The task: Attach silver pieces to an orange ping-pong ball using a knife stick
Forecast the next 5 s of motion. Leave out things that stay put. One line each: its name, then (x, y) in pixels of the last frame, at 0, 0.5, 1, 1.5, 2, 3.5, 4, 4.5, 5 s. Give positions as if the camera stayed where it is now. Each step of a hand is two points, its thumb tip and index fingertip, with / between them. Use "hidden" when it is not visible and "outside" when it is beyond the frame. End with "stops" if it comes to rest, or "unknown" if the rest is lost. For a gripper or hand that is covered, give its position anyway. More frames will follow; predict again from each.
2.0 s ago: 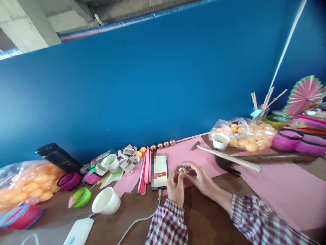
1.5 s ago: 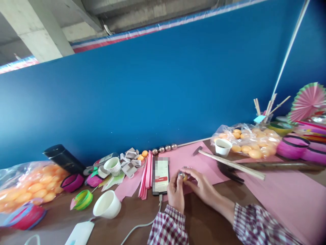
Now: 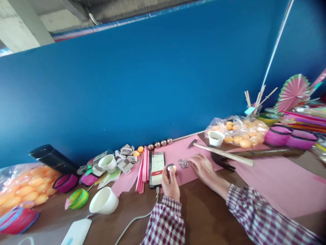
left hand: (172, 168)/(170, 164) (179, 168)/(173, 162) (178, 168)/(173, 162) (178, 169)/(174, 163) stops
right hand: (190, 162)/(186, 163) (191, 161)/(189, 163) (188, 160)/(187, 164) (186, 161)/(184, 164) (183, 166)/(183, 167) (182, 167)/(183, 172) stops

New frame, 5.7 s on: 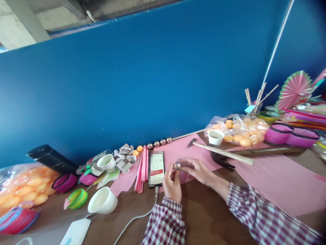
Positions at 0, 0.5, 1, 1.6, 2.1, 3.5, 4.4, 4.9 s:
small hammer with pale wooden handle: (220, 152) (220, 152) (220, 152) (220, 152) (220, 152) (204, 166) (206, 163) (206, 164)
left hand: (179, 170)/(174, 162) (180, 170)/(176, 162) (180, 169)/(175, 162) (175, 167)/(174, 161) (174, 167)/(172, 162) (173, 167)/(168, 162) stops
right hand: (182, 169)/(177, 162) (182, 168)/(177, 162) (181, 168)/(178, 163) (181, 167)/(178, 160) (182, 169)/(177, 161) (209, 167)/(203, 160) stops

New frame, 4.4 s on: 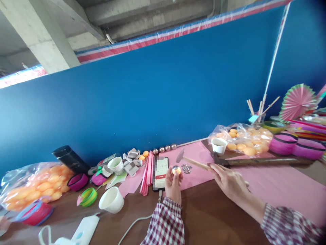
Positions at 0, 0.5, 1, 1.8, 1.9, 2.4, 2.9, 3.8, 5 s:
small hammer with pale wooden handle: (209, 168) (209, 169) (209, 170) (209, 169) (210, 169) (209, 170) (209, 171) (208, 171) (225, 160)
left hand: (176, 171)/(173, 166) (176, 171)/(174, 167) (175, 171)/(175, 169) (176, 171)/(174, 168) (175, 171)/(174, 167) (175, 171)/(174, 169) (176, 172)/(176, 172) (174, 172)/(176, 170) (175, 171)/(180, 171)
right hand: (214, 171)/(209, 165) (213, 171)/(209, 166) (213, 171)/(209, 166) (213, 171)/(210, 166) (213, 171)/(209, 166) (213, 171)/(209, 166) (212, 172)/(209, 168) (212, 173)/(208, 168) (222, 160)/(220, 156)

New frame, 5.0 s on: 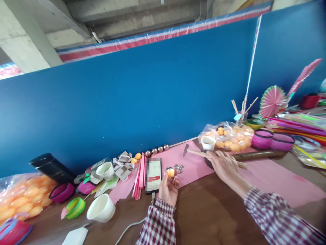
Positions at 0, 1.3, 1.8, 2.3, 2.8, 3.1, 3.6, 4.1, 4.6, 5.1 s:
left hand: (167, 172)/(172, 171) (166, 172)/(171, 172) (168, 172)/(170, 172) (169, 172)/(166, 167) (171, 172)/(167, 166) stops

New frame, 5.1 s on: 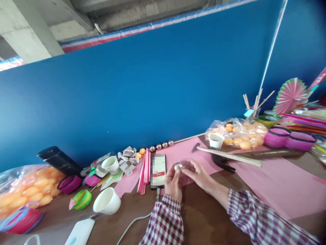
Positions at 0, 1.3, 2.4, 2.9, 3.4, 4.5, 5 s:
small hammer with pale wooden handle: (226, 155) (226, 155) (224, 152) (212, 169) (208, 184) (213, 182) (211, 186)
left hand: (179, 169)/(174, 162) (180, 169)/(175, 163) (176, 168)/(177, 165) (172, 168)/(174, 166) (172, 168)/(173, 167) (174, 169)/(175, 169) (174, 172)/(174, 169)
right hand: (183, 169)/(182, 162) (183, 169)/(180, 163) (214, 161)/(209, 153) (229, 179)/(217, 165) (228, 197)/(212, 181) (229, 196)/(217, 179) (227, 199)/(214, 181)

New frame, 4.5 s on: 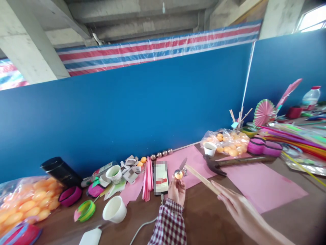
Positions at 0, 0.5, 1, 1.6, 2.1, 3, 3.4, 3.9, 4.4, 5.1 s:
small hammer with pale wooden handle: (210, 185) (208, 188) (208, 188) (209, 188) (215, 174) (212, 159) stops
left hand: (176, 176)/(177, 175) (175, 178)/(176, 175) (176, 176)/(177, 175) (178, 177)/(176, 177) (176, 176)/(176, 176) (176, 175)/(176, 175) (176, 176)/(176, 175) (176, 175)/(177, 174) (175, 175)/(176, 173) (176, 174)/(173, 168)
right hand: (223, 195)/(212, 182) (221, 198)/(211, 184) (222, 200)/(211, 185) (222, 198)/(213, 183) (226, 182)/(216, 171) (213, 161)/(207, 158) (190, 172)/(188, 173) (190, 172)/(189, 175) (192, 173)/(189, 173) (188, 170)/(187, 169)

